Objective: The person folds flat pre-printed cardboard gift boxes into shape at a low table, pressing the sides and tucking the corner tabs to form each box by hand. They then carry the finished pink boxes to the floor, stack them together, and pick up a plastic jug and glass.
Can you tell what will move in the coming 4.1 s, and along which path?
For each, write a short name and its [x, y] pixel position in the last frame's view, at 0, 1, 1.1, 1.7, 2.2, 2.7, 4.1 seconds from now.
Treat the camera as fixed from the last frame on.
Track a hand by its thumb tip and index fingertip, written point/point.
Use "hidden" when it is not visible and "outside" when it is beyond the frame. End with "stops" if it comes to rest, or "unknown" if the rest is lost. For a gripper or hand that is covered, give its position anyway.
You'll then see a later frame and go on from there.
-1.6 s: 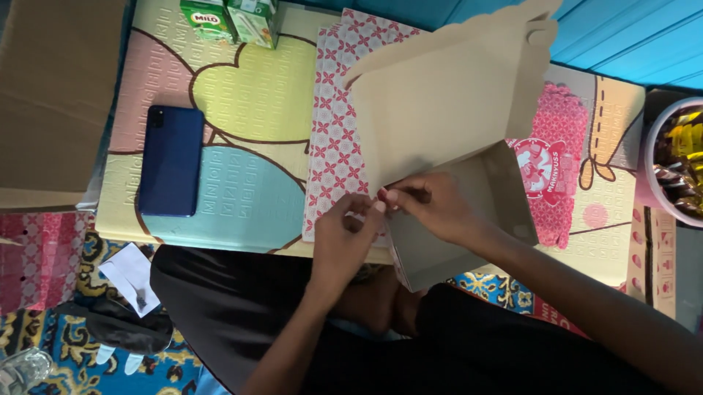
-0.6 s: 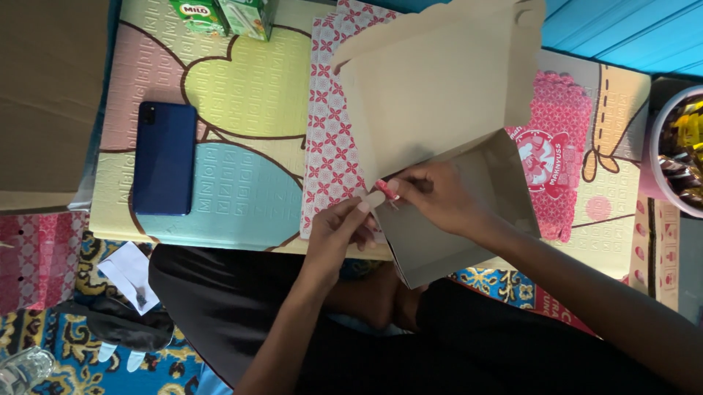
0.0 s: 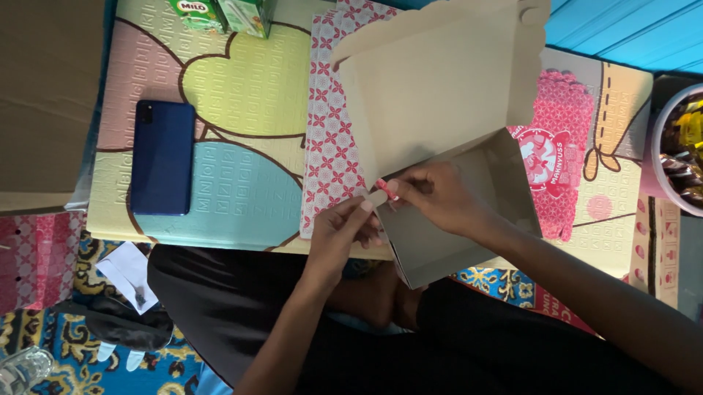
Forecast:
left hand: [366, 205]/[375, 199] [375, 206]/[380, 204] [373, 208]/[375, 205] [374, 207]/[374, 207] [374, 206]/[375, 209] [375, 205]/[376, 209] [376, 200]/[362, 212]
right hand: [392, 184]/[392, 194] [391, 191]/[392, 197] [392, 191]/[392, 197] [397, 192]/[394, 197] [389, 204]/[393, 197] [388, 201]/[390, 194] [392, 196]/[391, 194]

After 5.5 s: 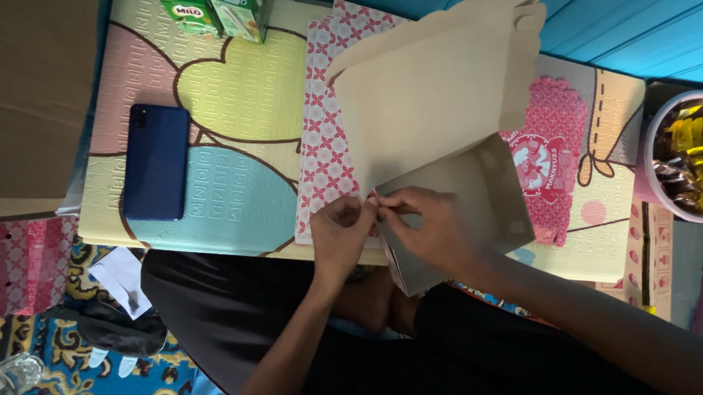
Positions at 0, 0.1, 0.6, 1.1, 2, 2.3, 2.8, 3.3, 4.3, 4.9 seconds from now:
pink patterned cardboard gift box: [437, 148] [440, 147] [436, 143] [444, 147] [405, 192] [401, 203] [404, 200] [397, 200] [374, 185] [403, 121]
left hand: [375, 201]/[375, 216] [375, 199]/[374, 215] [373, 209]/[363, 200] [385, 213]/[377, 201] [348, 272]/[340, 254] [344, 313]/[328, 281] [324, 338]/[313, 314] [325, 331]/[318, 308] [341, 275]/[306, 231] [371, 186]/[329, 146]
right hand: [384, 212]/[384, 203] [382, 210]/[382, 202] [389, 194]/[384, 192] [379, 202]/[379, 196] [372, 292]/[347, 241] [371, 294]/[340, 242] [369, 297]/[329, 265] [372, 291]/[337, 265] [472, 205]/[484, 158] [500, 167]/[483, 152]

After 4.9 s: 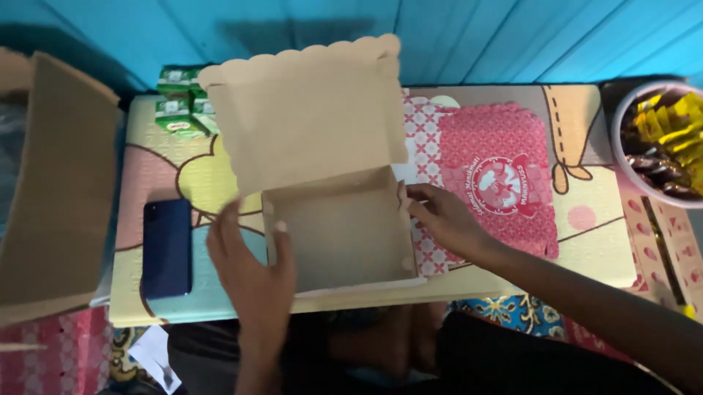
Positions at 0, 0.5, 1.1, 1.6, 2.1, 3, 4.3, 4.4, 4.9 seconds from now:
left hand: [283, 227]/[241, 200] [395, 174]/[386, 180] [387, 177]/[389, 185] [389, 174]/[390, 185] [394, 175]/[393, 182] [385, 178]/[391, 180] [386, 186]/[396, 180] [388, 187]/[398, 179] [388, 187]/[396, 174]
right hand: [410, 200]/[406, 191] [406, 204]/[400, 190] [397, 190]/[401, 196] [415, 192]/[403, 196] [408, 188]/[404, 198] [407, 187]/[405, 199] [403, 185]/[404, 199] [402, 186]/[404, 198] [407, 192]/[407, 191]

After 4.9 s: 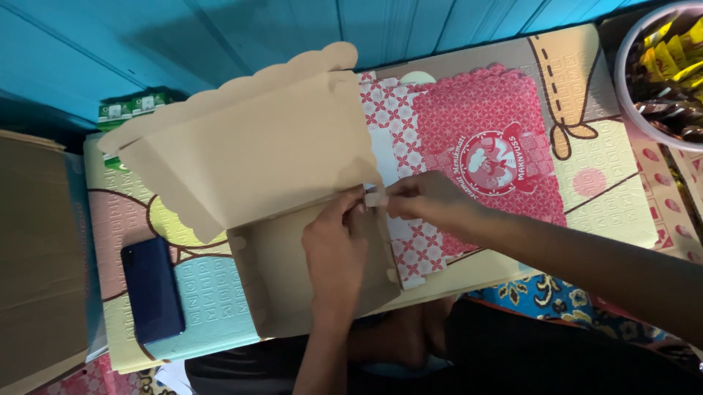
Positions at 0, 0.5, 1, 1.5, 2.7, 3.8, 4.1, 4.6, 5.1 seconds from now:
pink patterned cardboard gift box: [286, 200] [287, 201] [286, 203] [286, 206] [296, 216] [312, 211] [310, 212] stops
left hand: [357, 208]/[364, 192] [355, 210]/[363, 192] [363, 218]/[366, 195] [359, 225]/[369, 203] [251, 293]/[225, 273] [256, 301]/[245, 258] [259, 303]/[244, 257] [267, 306]/[242, 259] [252, 257]/[249, 245]
right hand: [382, 205]/[385, 199] [380, 202]/[384, 204] [377, 202]/[379, 203] [370, 206]/[374, 209] [370, 224]/[363, 192] [396, 233]/[391, 204] [395, 240]/[393, 203] [400, 247]/[398, 205] [376, 208]/[392, 215]

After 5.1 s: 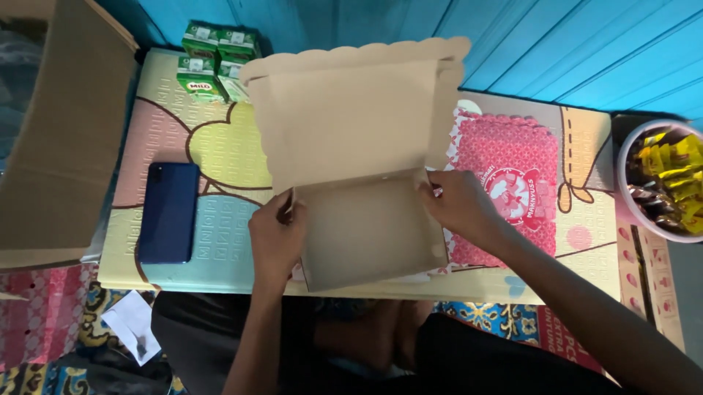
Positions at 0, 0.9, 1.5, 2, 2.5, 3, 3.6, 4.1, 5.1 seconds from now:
pink patterned cardboard gift box: [358, 171] [361, 173] [411, 162] [442, 165] [410, 150] [396, 137] [376, 147] [377, 140] [383, 133]
left hand: [301, 200]/[294, 189] [286, 172]/[272, 143] [352, 248]/[344, 239] [363, 272]/[368, 260] [410, 278]/[421, 247] [444, 257]/[438, 245] [439, 261]/[444, 238] [445, 254]/[444, 233] [439, 246]/[445, 223]
right hand: [423, 187]/[431, 198] [397, 303]/[383, 275] [525, 173]/[546, 145] [531, 122]/[519, 105] [474, 90]/[459, 80] [477, 164]/[475, 157] [449, 264]/[455, 262] [442, 266]/[450, 255] [461, 237]/[458, 239]

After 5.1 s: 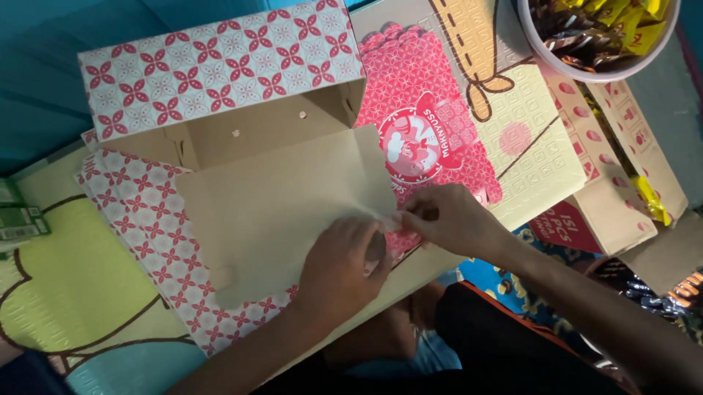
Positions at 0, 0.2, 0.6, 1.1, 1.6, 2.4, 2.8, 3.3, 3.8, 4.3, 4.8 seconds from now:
left hand: [387, 254]/[382, 228] [388, 240]/[381, 208] [391, 235]/[388, 211] [395, 235]/[385, 211] [394, 231]/[381, 220] [386, 230]/[383, 226] [388, 230]/[383, 229] [386, 227]/[382, 225] [384, 226]/[382, 222] [388, 231]/[384, 217] [389, 230]/[384, 220]

